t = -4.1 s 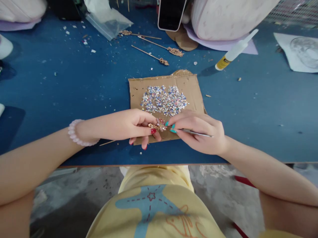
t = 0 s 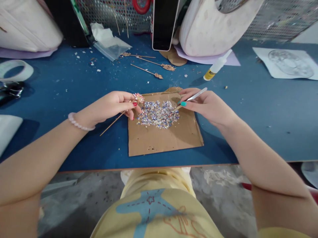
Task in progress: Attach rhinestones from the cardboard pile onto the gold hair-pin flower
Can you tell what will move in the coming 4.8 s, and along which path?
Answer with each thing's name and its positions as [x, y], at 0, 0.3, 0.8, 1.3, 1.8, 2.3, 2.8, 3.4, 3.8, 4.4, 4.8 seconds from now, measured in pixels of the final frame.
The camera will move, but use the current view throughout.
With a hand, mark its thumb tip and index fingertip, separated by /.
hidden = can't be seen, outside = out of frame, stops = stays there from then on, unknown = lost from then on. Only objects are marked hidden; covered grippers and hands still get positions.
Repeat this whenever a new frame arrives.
metal tweezers: [192, 99] [191, 103] [191, 100] [184, 105] [185, 105] [185, 105] [184, 106] stops
left hand: [138, 105]/[142, 106] [140, 110]/[141, 113] [140, 111]/[143, 112] stops
right hand: [178, 105]/[181, 103] [180, 110]/[181, 110] [180, 107]/[180, 107] [176, 109]/[173, 109] [177, 109]/[175, 109] [177, 109]/[174, 111] [176, 111]/[173, 112] [176, 111]/[173, 113] [175, 112]/[172, 114] [178, 110]/[174, 111] [176, 112]/[173, 114]

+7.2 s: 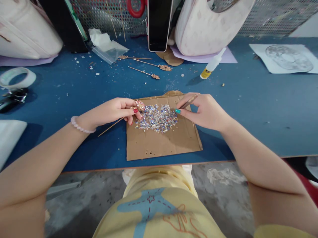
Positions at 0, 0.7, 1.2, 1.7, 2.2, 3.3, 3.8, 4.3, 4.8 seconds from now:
metal tweezers: [185, 104] [184, 107] [183, 111] [183, 108] [183, 108] [186, 104] [185, 105] [185, 107] [187, 108]
right hand: [178, 109]/[175, 110] [177, 111]/[173, 113] [176, 113]/[173, 117] [177, 110]/[174, 113] [177, 110]/[174, 113] [180, 106]/[176, 110] [179, 108]/[177, 112] [179, 111]/[176, 115] [181, 112]/[179, 117]

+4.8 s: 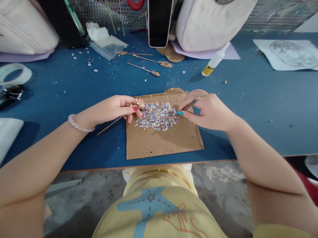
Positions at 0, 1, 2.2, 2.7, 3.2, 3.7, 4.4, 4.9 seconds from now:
gold flower hair pin: [136, 106] [136, 106] [136, 106] [136, 106] [137, 105] [137, 105] [137, 105] [145, 116]
metal tweezers: [188, 106] [188, 105] [188, 104] [185, 100] [184, 100] [183, 101] [186, 98] [183, 104]
left hand: [139, 109]/[144, 110] [138, 109]/[143, 111] [139, 109]/[143, 111] [140, 109]/[144, 109] [140, 110]/[144, 110] [141, 111]/[144, 111] [139, 109]/[143, 111] [145, 122]/[147, 125]
right hand: [182, 110]/[179, 115] [183, 109]/[180, 113] [179, 106]/[176, 110] [178, 104]/[174, 103] [177, 103]/[173, 104] [176, 103]/[172, 104] [178, 101]/[174, 103] [175, 108]/[171, 111]

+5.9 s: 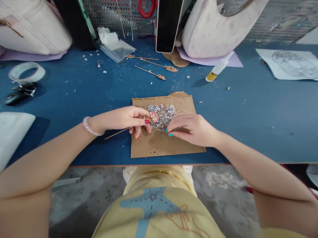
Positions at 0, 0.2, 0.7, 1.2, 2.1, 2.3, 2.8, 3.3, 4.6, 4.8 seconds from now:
metal tweezers: [178, 128] [180, 124] [181, 118] [180, 118] [177, 123] [175, 126] [176, 118] [177, 115] [180, 115] [182, 115]
right hand: [169, 130]/[168, 135] [171, 126]/[169, 131] [172, 121]/[169, 124] [172, 120]/[169, 124] [169, 125]/[165, 128] [168, 127]/[165, 131] [171, 119]/[165, 121] [173, 116]/[167, 117] [175, 116]/[171, 119] [176, 114]/[171, 118]

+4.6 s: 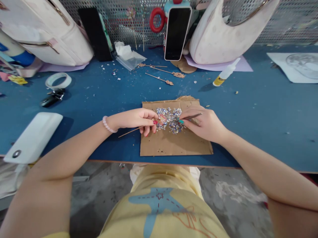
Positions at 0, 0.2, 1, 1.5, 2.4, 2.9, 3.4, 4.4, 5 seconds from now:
metal tweezers: [187, 118] [189, 117] [186, 118] [188, 116] [188, 117] [189, 116] [189, 120] [185, 131] [187, 131]
left hand: [157, 126]/[160, 126] [157, 126]/[160, 126] [157, 125]/[159, 126] [158, 126]/[159, 127] [158, 125]/[160, 126] [158, 126]/[160, 127] [158, 126]/[161, 127] [159, 126]/[161, 125] [158, 133]/[160, 133]
right hand: [182, 118]/[178, 122] [183, 117]/[178, 121] [180, 119]/[175, 122] [183, 118]/[177, 119] [182, 117]/[177, 119] [183, 117]/[178, 119] [182, 121]/[177, 124] [177, 131]/[174, 136] [178, 131]/[176, 137]

